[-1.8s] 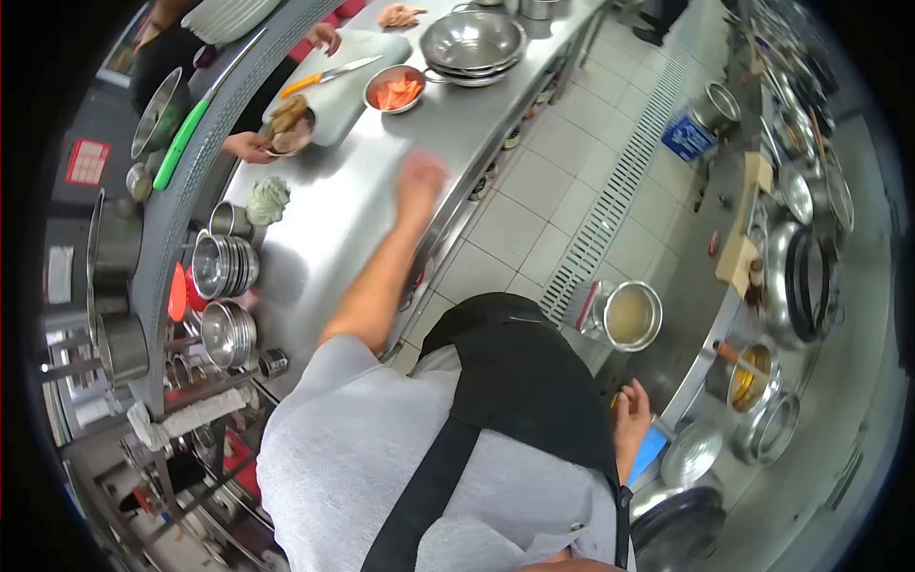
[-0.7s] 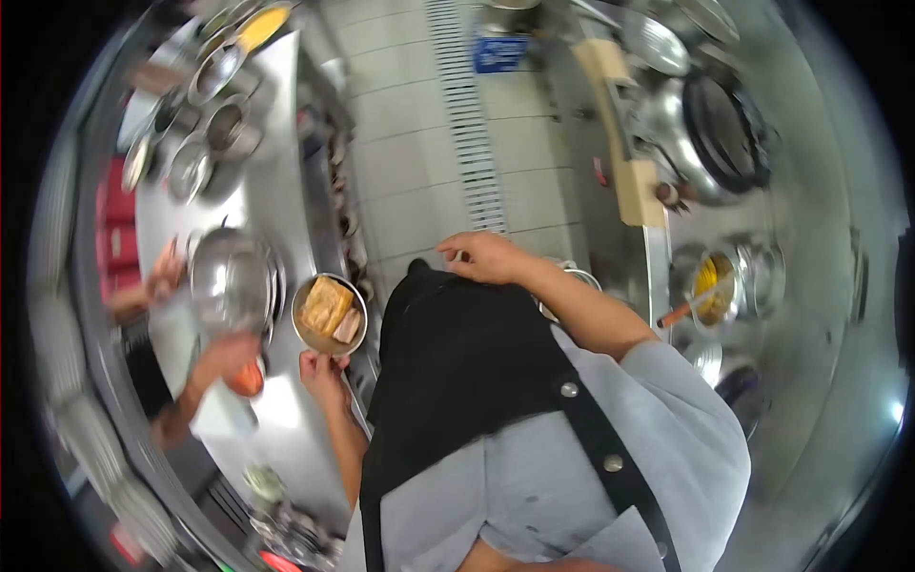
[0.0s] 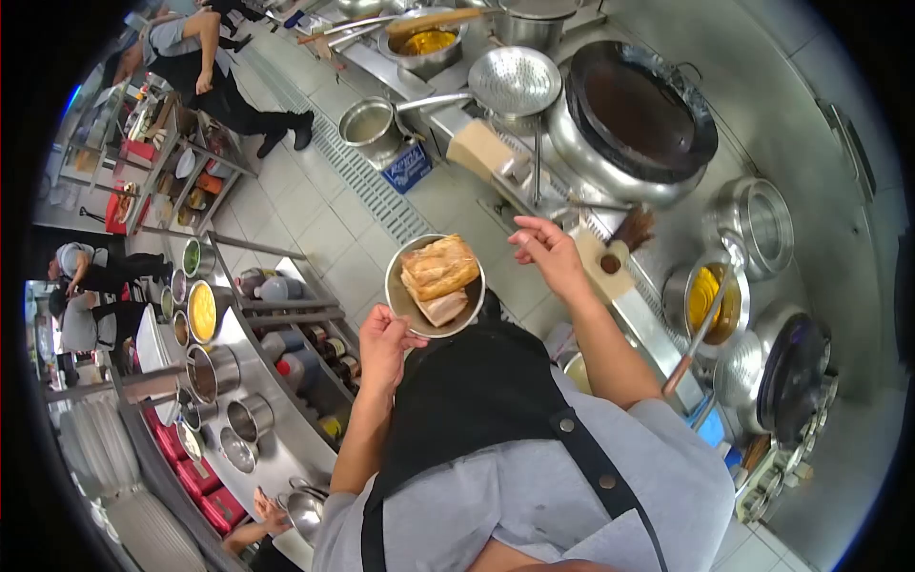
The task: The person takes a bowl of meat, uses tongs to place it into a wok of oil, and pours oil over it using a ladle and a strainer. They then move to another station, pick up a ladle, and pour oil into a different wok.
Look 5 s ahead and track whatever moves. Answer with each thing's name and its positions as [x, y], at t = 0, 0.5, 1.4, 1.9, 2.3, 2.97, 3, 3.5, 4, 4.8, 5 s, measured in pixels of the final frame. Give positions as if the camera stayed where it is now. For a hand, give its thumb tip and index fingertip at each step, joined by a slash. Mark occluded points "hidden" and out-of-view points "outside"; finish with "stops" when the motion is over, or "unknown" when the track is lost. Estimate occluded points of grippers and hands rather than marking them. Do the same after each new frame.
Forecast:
small steel bowl: [435, 286] [456, 138] [467, 57] [481, 83] [465, 92] [534, 105] [535, 107] [519, 101] [514, 76] [527, 74] [541, 71]
golden-skinned meat chunk: [439, 266] [466, 130] [479, 61] [482, 86] [459, 92] [521, 104] [521, 106] [507, 105] [525, 91] [544, 88] [560, 88]
pale meat chunk: [442, 305] [456, 153] [461, 66] [480, 95] [465, 102] [534, 117] [535, 120] [519, 112] [507, 80] [521, 79] [533, 76]
wire-handled mesh strainer: hidden outside outside [526, 48] [521, 84] stops
long metal tongs: [549, 197] [549, 197] [549, 197] [549, 197] [549, 197] [549, 197] [549, 197] [549, 197] [555, 197] [603, 195] [611, 159]
left hand: [406, 313]/[400, 316] [421, 178]/[416, 178] [433, 86]/[428, 86] [441, 109]/[436, 109] [422, 104]/[417, 102] [487, 108]/[486, 105] [488, 110]/[487, 107] [472, 112]/[466, 110] [478, 102]/[472, 101] [496, 98]/[490, 97] [510, 95]/[505, 94]
right hand: [523, 236]/[517, 222] [494, 49]/[487, 56] [558, 59]/[558, 58] [521, 139]/[517, 141] [484, 149]/[477, 155] [559, 262]/[554, 260] [559, 263]/[553, 260] [535, 258]/[533, 267] [549, 191]/[555, 210] [597, 240]/[639, 220] [625, 208]/[663, 177]

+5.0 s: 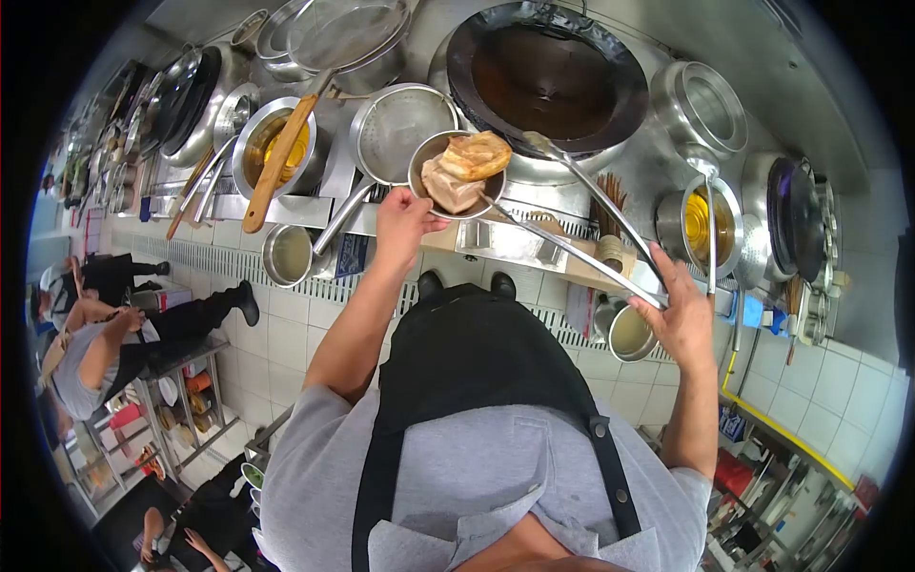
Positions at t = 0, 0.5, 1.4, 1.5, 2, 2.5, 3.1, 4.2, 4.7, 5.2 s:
small steel bowl: [457, 176] [472, 177] [437, 213] [433, 214] [452, 173] [477, 103] [436, 116] [418, 188] [415, 209] [416, 214]
golden-skinned meat chunk: [476, 154] [498, 144] [526, 57] [528, 58] [557, 65] stops
pale meat chunk: [450, 186] [470, 184] [436, 215] [431, 218] [449, 178] [472, 106] [533, 71] [527, 66] stops
long metal tongs: [589, 229] [591, 193] [581, 82] [581, 81] [622, 106] [582, 156] [573, 137] [600, 137] [579, 132] [574, 116]
left hand: [428, 198]/[422, 201] [443, 197]/[434, 202] [412, 242]/[407, 245] [409, 243]/[403, 247] [424, 200]/[417, 205] [455, 132]/[447, 139] [419, 149]/[411, 155] [399, 222]/[393, 230] [395, 242]/[390, 249] [396, 249]/[390, 255]
right hand: [636, 303]/[661, 243] [650, 248]/[653, 202] [617, 109]/[618, 114] [617, 108]/[621, 113] [655, 153]/[667, 130] [645, 219]/[651, 173] [619, 209]/[611, 198] [633, 190]/[633, 193] [605, 172]/[621, 152] [602, 157]/[619, 138]

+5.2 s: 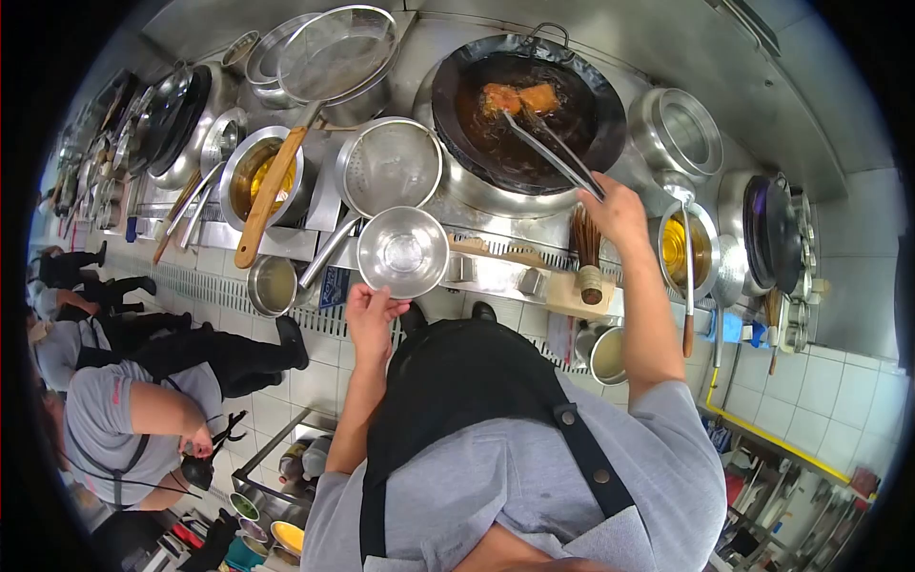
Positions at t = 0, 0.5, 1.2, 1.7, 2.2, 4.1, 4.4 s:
small steel bowl: [403, 252] [418, 250] [427, 259] [423, 257] [439, 257] [417, 541] [467, 568]
long metal tongs: [555, 152] [584, 134] [590, 122] [596, 143] [603, 182] [501, 273] [501, 273]
left hand: [384, 286]/[378, 291] [396, 283]/[390, 287] [403, 288]/[397, 292] [399, 285]/[394, 291] [413, 284]/[408, 283] [443, 553]/[441, 555] [476, 563]/[481, 560]
right hand: [582, 193]/[598, 174] [608, 171]/[623, 147] [620, 151]/[621, 120] [624, 174]/[629, 152] [618, 235]/[636, 212] [456, 359]/[440, 348] [459, 369]/[443, 358]

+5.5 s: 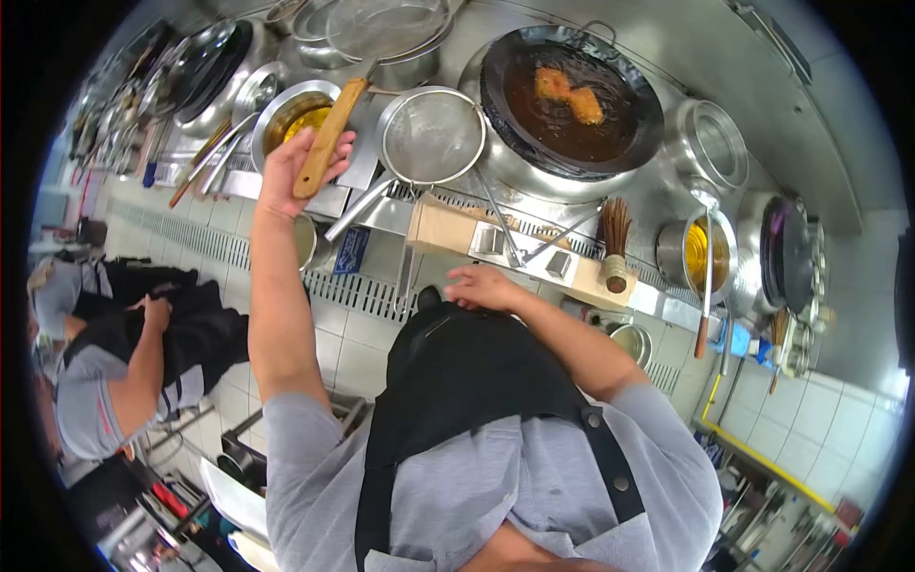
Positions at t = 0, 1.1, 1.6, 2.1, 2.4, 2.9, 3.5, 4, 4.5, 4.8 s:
golden-skinned meat chunk: [585, 106] [585, 106] [585, 106] [585, 106] [595, 103] [571, 41] [521, 23] [553, 56] [602, 93] [599, 95]
pale meat chunk: [552, 84] [552, 84] [552, 84] [552, 84] [552, 84] [552, 84] [552, 84] [612, 102] [574, 81] [567, 87]
long metal tongs: [526, 240] [517, 232] [686, 260] [629, 145] [638, 151] [633, 94] [599, 119] [656, 151] [617, 118] [631, 110]
wooden-handled mesh strainer: [363, 71] [392, 117] [435, 92] [464, 101] [474, 98] [521, 102] [484, 84] [517, 110] [564, 138] [564, 139]
left hand: [309, 124]/[339, 126] [358, 251]/[362, 218] [422, 233]/[423, 200] [475, 239]/[473, 192] [491, 230]/[487, 186] [520, 204]/[523, 177] [502, 188]/[501, 161] [531, 200]/[531, 181] [562, 209]/[564, 195] [560, 201]/[564, 192]
right hand: [448, 290]/[450, 276] [550, 266]/[544, 266] [651, 343]/[658, 315] [643, 185]/[656, 166] [657, 191]/[665, 179] [654, 139]/[666, 123] [614, 147]/[626, 139] [676, 196]/[686, 186] [634, 154]/[641, 147] [650, 151]/[664, 140]

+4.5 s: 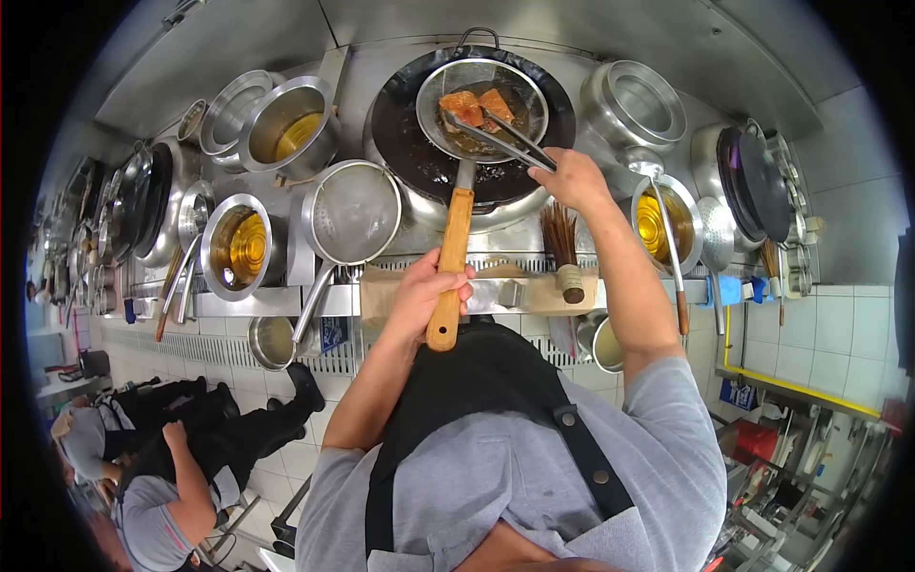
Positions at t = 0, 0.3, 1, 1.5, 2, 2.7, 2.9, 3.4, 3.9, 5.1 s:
golden-skinned meat chunk: [495, 109] [493, 111] [485, 113] [485, 113] [485, 113] [485, 113] [490, 111] [458, 100] [435, 105] [471, 110]
pale meat chunk: [460, 110] [457, 117] [452, 119] [452, 119] [452, 119] [452, 119] [455, 118] [420, 102] [402, 99] [435, 109]
long metal tongs: [508, 139] [520, 125] [438, 88] [527, 317] [491, 262] [489, 280] stops
wooden-handled mesh strainer: [466, 177] [466, 179] [461, 182] [461, 182] [461, 182] [463, 179] [470, 178] [442, 176] [411, 172] [437, 181]
long steel ladle: [668, 236] [668, 236] [668, 236] [668, 236] [668, 236] [669, 237] [676, 231] [612, 168] [566, 177] [557, 157]
left hand: [463, 276]/[466, 257] [458, 269]/[465, 253] [352, 321]/[367, 301] [341, 303]/[351, 288] [343, 350]/[328, 330] [429, 244]/[462, 245] [477, 250]/[483, 235] [485, 278]/[479, 253] [441, 270]/[436, 247] [438, 283]/[441, 253]
right hand: [535, 173]/[544, 159] [547, 167]/[563, 144] [406, 133]/[434, 90] [506, 358]/[540, 331] [452, 305]/[470, 281] [671, 297]/[683, 286] [666, 294]/[673, 288] [598, 236]/[601, 216] [574, 225]/[559, 220] [550, 234]/[557, 211]

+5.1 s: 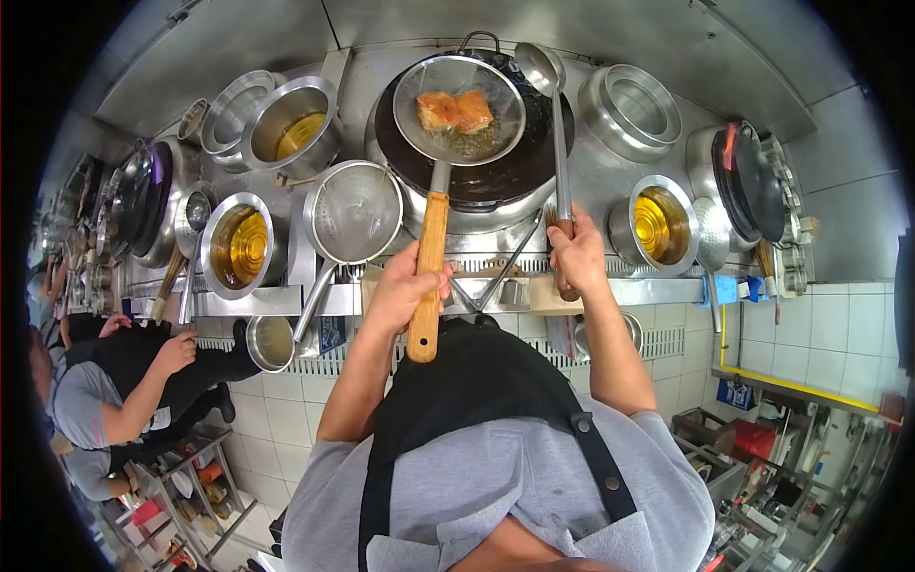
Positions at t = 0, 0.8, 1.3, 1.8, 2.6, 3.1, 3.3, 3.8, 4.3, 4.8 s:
golden-skinned meat chunk: [473, 112] [472, 116] [469, 118] [470, 116] [439, 98] [479, 118] [482, 118] [466, 112] [451, 86] [450, 55]
pale meat chunk: [437, 110] [439, 120] [436, 120] [436, 120] [403, 95] [445, 118] [447, 118] [430, 115] [414, 88] [410, 60]
wooden-handled mesh strainer: [440, 180] [446, 183] [443, 183] [444, 183] [415, 170] [450, 185] [451, 185] [438, 180] [423, 157] [420, 135]
long steel ladle: [560, 154] [560, 173] [546, 154] [530, 145] [554, 200] [557, 176] [555, 169] [570, 189] [578, 220] [563, 213]
left hand: [445, 277]/[446, 248] [452, 268]/[454, 244] [444, 266]/[447, 242] [441, 269]/[445, 240] [440, 275]/[436, 236] [453, 284]/[455, 254] [455, 284]/[456, 255] [447, 278]/[447, 249] [437, 257]/[435, 232] [437, 242]/[434, 211]
right hand: [552, 230]/[558, 209] [580, 225]/[562, 218] [565, 209]/[550, 197] [547, 221]/[537, 206] [580, 257]/[561, 248] [583, 239]/[562, 226] [574, 230]/[555, 216] [602, 254]/[577, 238] [616, 300]/[596, 280] [604, 295]/[592, 267]

